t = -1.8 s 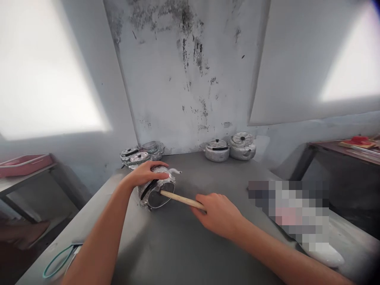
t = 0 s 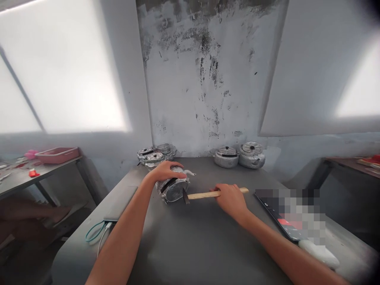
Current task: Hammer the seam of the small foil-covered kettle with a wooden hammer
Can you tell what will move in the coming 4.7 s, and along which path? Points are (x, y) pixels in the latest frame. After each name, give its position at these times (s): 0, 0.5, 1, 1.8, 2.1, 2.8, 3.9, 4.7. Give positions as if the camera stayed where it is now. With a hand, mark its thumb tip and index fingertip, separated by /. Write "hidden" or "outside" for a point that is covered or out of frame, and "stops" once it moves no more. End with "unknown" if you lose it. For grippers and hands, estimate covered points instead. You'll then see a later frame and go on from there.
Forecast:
wooden-handled hammer: (212, 194) (208, 198) (204, 198) (196, 205) (196, 203) (197, 203) (197, 205) (194, 204)
left hand: (185, 175)/(184, 169) (196, 186)/(191, 173) (190, 182)/(188, 171) (190, 188)/(191, 173) stops
right hand: (213, 194)/(215, 187) (209, 202)/(211, 196) (202, 199)/(206, 205) (202, 211)/(190, 202) (202, 209)/(191, 197) (203, 210)/(192, 195) (202, 210)/(192, 197) (200, 210)/(190, 197)

